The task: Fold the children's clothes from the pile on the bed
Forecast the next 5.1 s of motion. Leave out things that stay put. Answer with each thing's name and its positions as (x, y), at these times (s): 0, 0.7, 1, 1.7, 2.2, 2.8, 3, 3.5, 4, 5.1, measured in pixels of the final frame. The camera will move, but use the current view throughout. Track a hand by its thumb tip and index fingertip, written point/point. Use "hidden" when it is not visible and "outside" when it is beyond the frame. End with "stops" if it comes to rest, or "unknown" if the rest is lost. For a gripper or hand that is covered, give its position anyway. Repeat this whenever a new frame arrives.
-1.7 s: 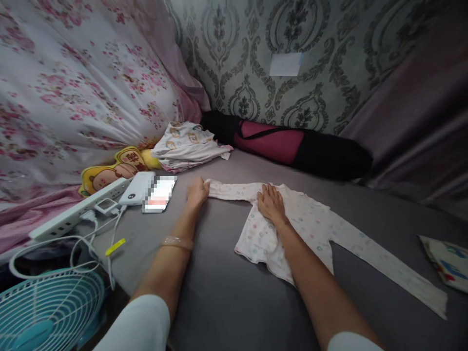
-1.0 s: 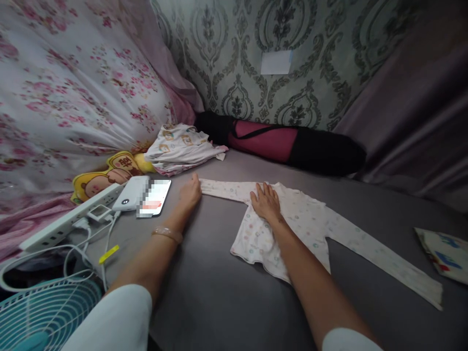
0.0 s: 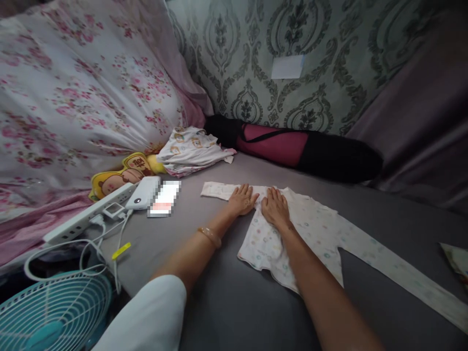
left hand: (257, 195)/(252, 188) (223, 188)/(219, 182) (231, 187)/(232, 181) (291, 205)/(289, 194) (253, 213)/(249, 216) (249, 247)/(242, 251) (245, 239)/(240, 240) (248, 242)/(248, 236) (359, 334)/(348, 318) (345, 329)/(340, 309)
right hand: (266, 198)/(269, 189) (265, 199)/(268, 189) (268, 196)/(269, 189) (304, 214)/(304, 203) (350, 252)/(342, 258) (331, 296)/(344, 314) (338, 296)/(345, 302) (340, 289)/(345, 300) (347, 252)/(335, 249) (353, 249)/(341, 251)

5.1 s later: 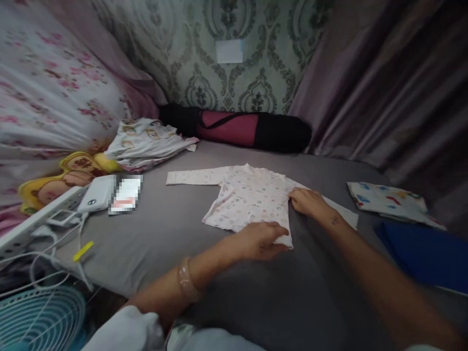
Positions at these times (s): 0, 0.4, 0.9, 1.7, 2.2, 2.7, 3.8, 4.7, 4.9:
left hand: (283, 245)/(282, 235) (214, 188)/(222, 187) (219, 184)/(225, 187) (242, 199)/(246, 188) (238, 205)/(240, 193) (251, 203)/(252, 191) (245, 193)/(247, 187) (245, 178)/(240, 170) (243, 174)/(237, 166)
right hand: (294, 197)/(288, 201) (221, 210)/(220, 210) (209, 220)/(209, 223) (245, 202)/(244, 189) (264, 212)/(266, 199) (257, 200)/(255, 189) unknown

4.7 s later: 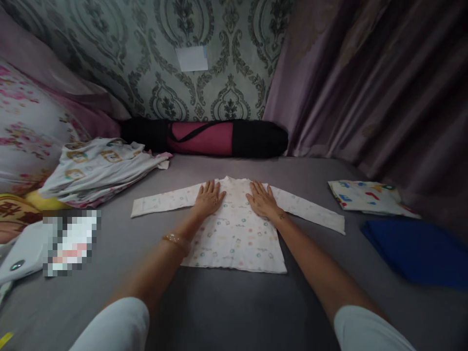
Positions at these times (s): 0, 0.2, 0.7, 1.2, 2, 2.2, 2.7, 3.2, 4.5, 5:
left hand: (226, 193)/(220, 185) (223, 190)/(217, 181) (202, 189)/(195, 183) (178, 194)/(171, 188) (215, 209)/(214, 193) (233, 223)/(234, 205) (231, 241)/(234, 217) (230, 250)/(233, 220) (270, 211)/(269, 207) (279, 195)/(284, 197)
right hand: (247, 195)/(251, 184) (253, 191)/(254, 181) (268, 193)/(272, 186) (288, 200)/(292, 193) (264, 216)/(257, 201) (244, 225)/(237, 210) (246, 241)/(236, 221) (247, 252)/(235, 228) (341, 216)/(336, 214) (334, 207)/(331, 207)

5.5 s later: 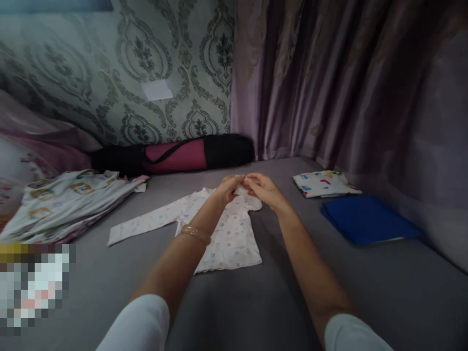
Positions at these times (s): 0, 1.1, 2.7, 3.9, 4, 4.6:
left hand: (243, 175)/(249, 176) (200, 199)/(202, 196) unknown
right hand: (251, 179)/(245, 175) (228, 213)/(231, 212) (245, 187)/(242, 187) (226, 201)/(229, 192) (226, 201)/(229, 192) (188, 211)/(192, 200)

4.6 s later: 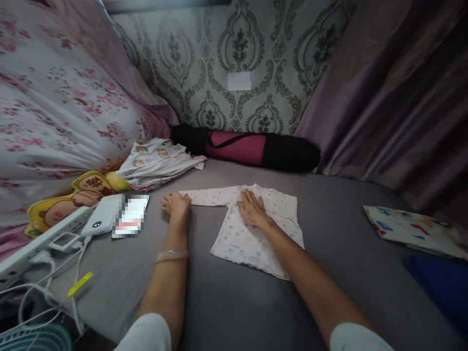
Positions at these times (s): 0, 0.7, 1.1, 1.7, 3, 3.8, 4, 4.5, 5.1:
left hand: (186, 196)/(177, 197) (184, 196)/(181, 197) (182, 181)/(182, 177) (246, 171)/(246, 167) (246, 197)/(245, 190) (257, 195)/(253, 185) (262, 200)/(255, 189) (257, 197)/(249, 189) (232, 183)/(226, 183)
right hand: (238, 202)/(242, 193) (237, 203)/(241, 194) (236, 203)/(239, 195) (285, 187)/(268, 188) (291, 203)/(291, 197) (284, 199)/(285, 188) (274, 202)/(278, 192) (275, 203)/(280, 196) (258, 203)/(260, 195)

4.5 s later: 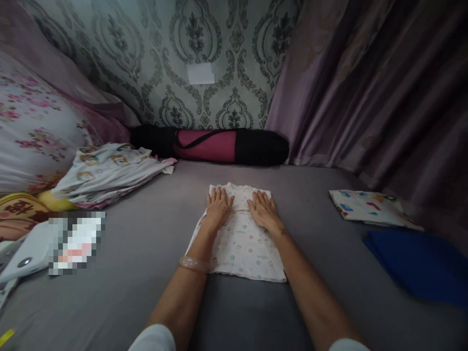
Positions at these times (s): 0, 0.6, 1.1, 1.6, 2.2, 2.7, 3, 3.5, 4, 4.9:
white patterned long-sleeve child's shirt: (240, 230) (240, 230) (240, 230) (240, 230) (240, 230) (238, 230) (237, 229) (238, 217) (241, 205) (240, 202)
left hand: (231, 196)/(223, 188) (202, 185)/(198, 185) (193, 183)/(192, 187) (200, 182)/(201, 185) (190, 241)/(191, 232) (186, 271)/(194, 257) (180, 268)/(193, 259) (198, 228)/(200, 228) (210, 189)/(214, 188) (213, 185)/(210, 185)
right hand: (249, 200)/(254, 191) (232, 202)/(235, 193) (208, 197)/(211, 187) (211, 193)/(212, 186) (291, 250)/(280, 240) (285, 286)/(274, 275) (285, 282)/(273, 282) (287, 244)/(282, 247) (277, 194)/(271, 192) (270, 188)/(271, 192)

